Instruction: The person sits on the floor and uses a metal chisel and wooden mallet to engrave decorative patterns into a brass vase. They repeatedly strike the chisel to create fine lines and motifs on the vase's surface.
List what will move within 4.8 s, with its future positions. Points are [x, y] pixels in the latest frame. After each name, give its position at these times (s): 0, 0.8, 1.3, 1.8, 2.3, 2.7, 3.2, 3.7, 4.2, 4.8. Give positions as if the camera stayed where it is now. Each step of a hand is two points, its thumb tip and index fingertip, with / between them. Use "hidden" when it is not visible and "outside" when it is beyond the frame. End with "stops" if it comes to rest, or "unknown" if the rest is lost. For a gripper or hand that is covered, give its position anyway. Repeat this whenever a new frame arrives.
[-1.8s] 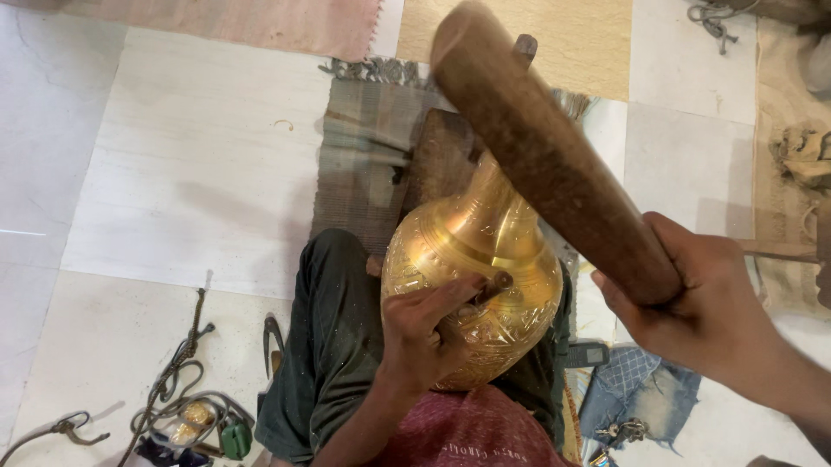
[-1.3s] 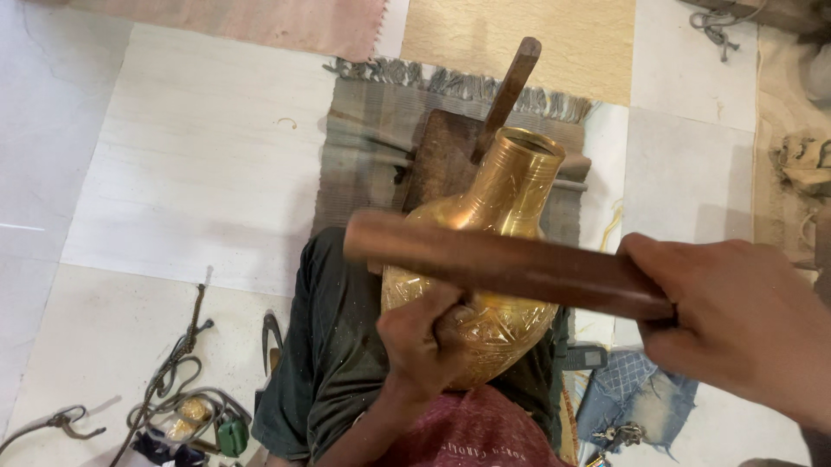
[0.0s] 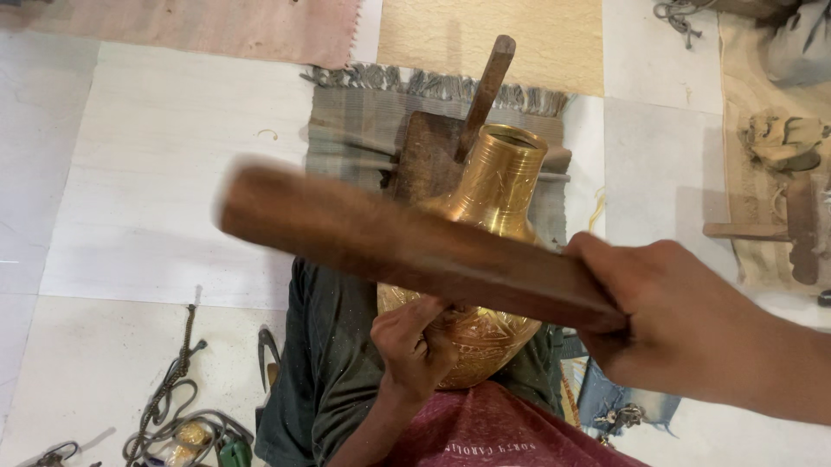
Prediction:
wooden mallet: [422, 250] [516, 250] [508, 264] [478, 238] [487, 275] [477, 223] [472, 276] [519, 204] [521, 182] [489, 272]
metal chisel: [460, 288] [467, 280] [463, 294] [461, 290] [467, 290] [472, 291] [476, 289] stops
left hand: [435, 307]/[455, 296] [443, 284]/[465, 273] [445, 288]/[465, 277] [441, 300]/[459, 284] [438, 290]/[465, 283] [443, 296]/[466, 277] [449, 296]/[468, 287] [446, 292]/[472, 280] [450, 296]/[472, 273] [441, 296]/[468, 282]
right hand: [610, 340]/[594, 304] [622, 338]/[606, 288] [629, 332]/[621, 296] [626, 324]/[609, 281] [633, 331]/[618, 292] [631, 335]/[622, 294] [635, 331]/[621, 290] [629, 325]/[627, 280] [615, 317]/[612, 279] [634, 331]/[619, 294]

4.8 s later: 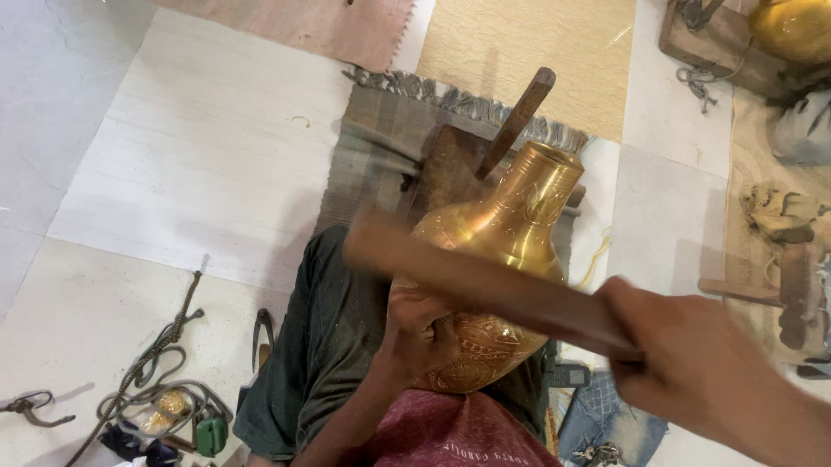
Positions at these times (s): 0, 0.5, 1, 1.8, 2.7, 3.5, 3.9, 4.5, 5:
wooden mallet: [493, 288] [524, 246] [501, 277] [588, 289] [440, 160] [410, 202] [424, 226] [444, 226] [453, 224]
metal chisel: [484, 303] [485, 304] [458, 284] [410, 250] [429, 275] [434, 279] stops
left hand: [445, 303]/[474, 293] [449, 298]/[476, 295] [441, 308]/[466, 308] [427, 272]/[419, 242] [427, 287]/[430, 257] [428, 289]/[431, 256] [427, 287]/[440, 269] [422, 295]/[439, 266] [426, 293]/[442, 262]
right hand: [628, 365]/[618, 328] [618, 363]/[611, 320] [616, 368]/[606, 319] [542, 373]/[556, 358] [550, 270]/[539, 247] [549, 268]/[536, 249] [552, 277]/[538, 253] [568, 266]/[559, 252] [577, 275]/[565, 253]

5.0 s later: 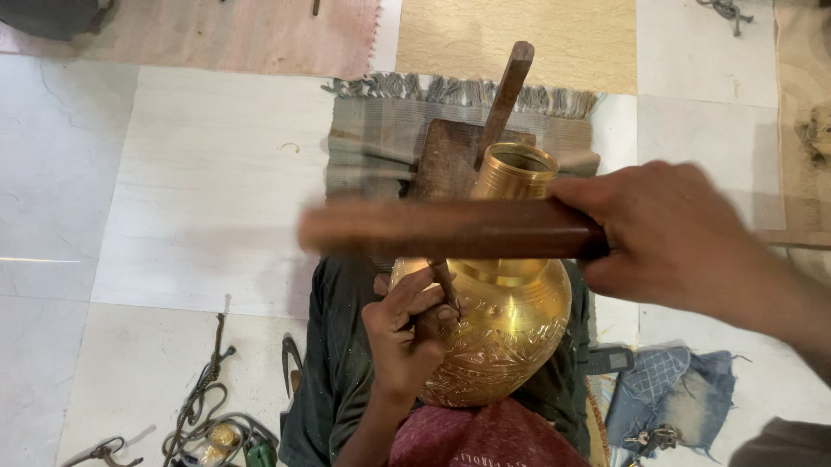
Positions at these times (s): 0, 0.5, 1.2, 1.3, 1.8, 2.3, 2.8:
wooden mallet: [452, 228] [483, 274] [477, 254] [482, 266] [521, 285] [570, 289] [614, 234]
metal chisel: [445, 284] [458, 312] [458, 307] [460, 311] [463, 309] [466, 307] [464, 288]
left hand: [437, 303]/[446, 271] [439, 298]/[458, 301] [433, 301]/[454, 302] [432, 304]/[453, 303] [427, 311]/[452, 297] [444, 314]/[463, 291] [443, 288]/[457, 286]
right hand: [592, 264]/[577, 240] [594, 298]/[582, 280] [608, 312]/[599, 280] [615, 311]/[606, 282] [634, 323]/[636, 296] [669, 351]/[661, 323] [646, 316]/[661, 292]

